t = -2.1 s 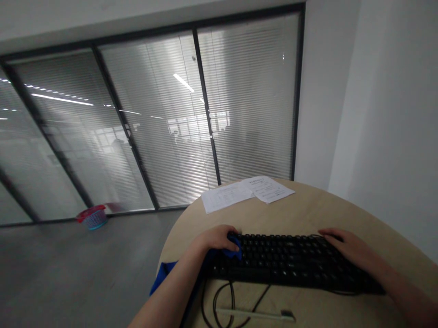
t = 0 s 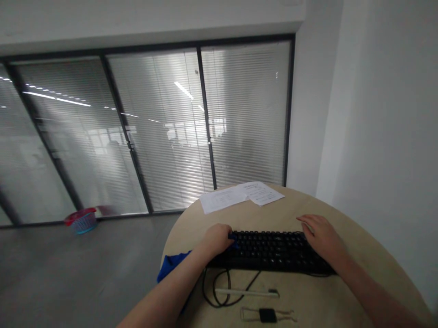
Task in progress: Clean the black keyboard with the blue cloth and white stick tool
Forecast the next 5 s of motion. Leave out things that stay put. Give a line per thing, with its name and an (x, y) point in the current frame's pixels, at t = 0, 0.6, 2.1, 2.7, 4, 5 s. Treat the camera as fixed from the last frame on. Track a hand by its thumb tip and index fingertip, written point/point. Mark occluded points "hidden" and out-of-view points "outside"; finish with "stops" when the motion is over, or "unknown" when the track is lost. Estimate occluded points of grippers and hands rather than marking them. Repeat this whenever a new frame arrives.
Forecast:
blue cloth: (175, 262) (200, 257) (250, 212) (250, 215) (251, 226) (250, 225)
left hand: (231, 241)/(229, 237) (226, 214)/(227, 217) (227, 208)/(234, 203) (224, 210)/(224, 210) (237, 239)/(241, 242) (239, 239)/(243, 243)
right hand: (302, 225)/(296, 220) (224, 220)/(223, 218) (275, 209)/(270, 207) (273, 203)/(268, 200) (254, 237)/(250, 238) (249, 243)/(246, 245)

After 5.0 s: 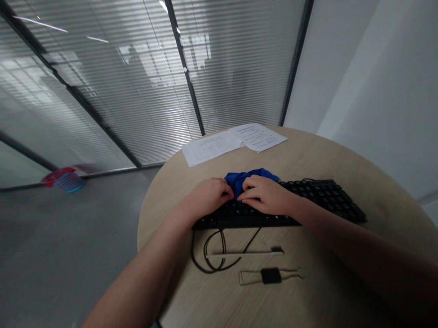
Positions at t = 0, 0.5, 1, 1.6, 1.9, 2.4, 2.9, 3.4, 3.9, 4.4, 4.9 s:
left hand: (230, 197)/(234, 201) (229, 197)/(234, 201) (230, 197)/(234, 200) (229, 198)/(232, 199) (225, 200)/(231, 201) (223, 202)/(228, 196) (223, 199)/(230, 203) (224, 199)/(230, 202) (227, 198)/(232, 200) (229, 191)/(235, 192) (241, 200)/(245, 197)
right hand: (243, 201)/(238, 202) (242, 200)/(240, 202) (243, 199)/(241, 202) (243, 197)/(238, 198) (245, 198)/(241, 197) (246, 197)/(239, 196) (240, 200)/(236, 200) (238, 200)/(236, 202) (240, 199)/(238, 202) (251, 187)/(247, 189) (251, 195)/(247, 192)

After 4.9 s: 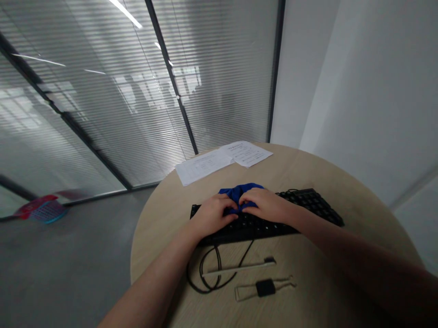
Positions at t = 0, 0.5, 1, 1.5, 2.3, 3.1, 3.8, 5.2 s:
left hand: (235, 215)/(238, 212) (231, 209)/(235, 208) (234, 215)/(239, 215) (233, 214)/(240, 217) (231, 211)/(238, 215) (233, 208)/(237, 211) (244, 210)/(250, 211) (244, 207)/(249, 211)
right hand: (244, 210)/(240, 207) (254, 202)/(247, 200) (248, 216)/(244, 216) (247, 214)/(244, 216) (244, 213)/(241, 214) (258, 202)/(255, 204) (257, 210)/(254, 211) (257, 209)/(254, 212)

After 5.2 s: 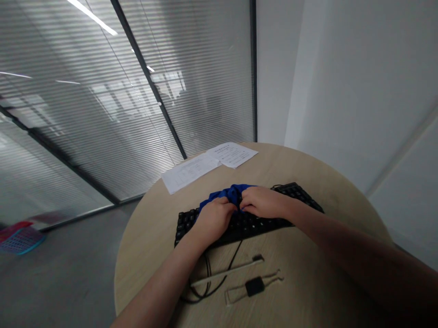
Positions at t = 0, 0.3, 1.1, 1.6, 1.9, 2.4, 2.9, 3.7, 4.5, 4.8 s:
blue cloth: (232, 193) (233, 192) (245, 189) (243, 190) (243, 190) (244, 189) (243, 188) (258, 186) stops
left hand: (231, 210)/(236, 213) (231, 211)/(237, 213) (244, 208)/(249, 209) (244, 207)/(248, 211) (244, 206)/(248, 211) (243, 206)/(248, 210) (243, 205)/(248, 209) (256, 204)/(263, 205) stops
right hand: (243, 210)/(242, 213) (253, 196)/(250, 199) (257, 208)/(253, 209) (254, 206)/(252, 208) (254, 208)/(251, 210) (255, 206)/(251, 208) (254, 204)/(251, 206) (269, 198)/(263, 200) (271, 199)/(268, 198) (269, 197)/(267, 198)

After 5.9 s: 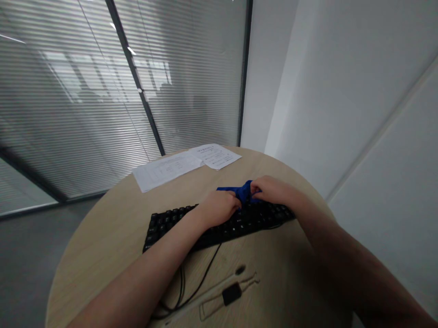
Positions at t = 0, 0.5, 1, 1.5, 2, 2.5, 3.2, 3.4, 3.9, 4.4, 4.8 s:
blue cloth: (242, 192) (252, 190) (244, 191) (247, 191) (246, 190) (257, 186) (251, 189) (251, 189) (258, 188) (254, 170) (244, 181)
left hand: (236, 206)/(240, 210) (239, 195)/(245, 193) (236, 196)/(240, 196) (235, 199)/(239, 200) (235, 198)/(239, 200) (233, 197)/(238, 198) (233, 196)/(237, 181) (233, 196)/(237, 184) (230, 194)/(235, 192) (224, 187)/(229, 186) (212, 176)/(217, 175)
right hand: (255, 196)/(253, 196) (265, 200)/(264, 199) (259, 201)/(258, 201) (262, 199)/(262, 198) (263, 200)/(262, 199) (270, 176)/(271, 175) (267, 196)/(267, 195) (268, 198)/(268, 196) (273, 170)/(272, 170) (268, 117)/(271, 119) (269, 170)/(271, 169)

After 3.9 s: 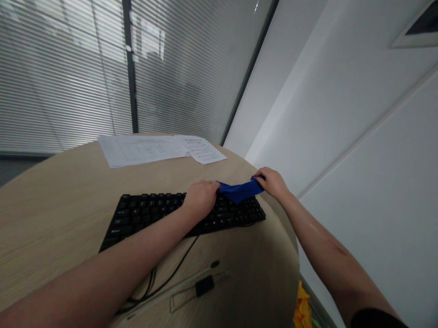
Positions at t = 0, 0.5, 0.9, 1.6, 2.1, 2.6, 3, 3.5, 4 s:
blue cloth: (240, 190) (242, 173) (230, 182) (228, 188) (229, 188) (230, 187) (231, 187) (230, 187) (234, 188)
left hand: (214, 191)/(219, 191) (210, 183)/(214, 183) (201, 170)/(205, 170) (205, 188)/(208, 190) (204, 189)/(208, 191) (214, 191)/(211, 193) stops
right hand: (255, 178)/(255, 178) (265, 131)/(267, 133) (254, 177)/(254, 176) (251, 200)/(249, 199) (252, 196)/(252, 195) (253, 200)/(253, 198) (253, 200)/(252, 198) (254, 200)/(253, 198) (260, 198)/(261, 198)

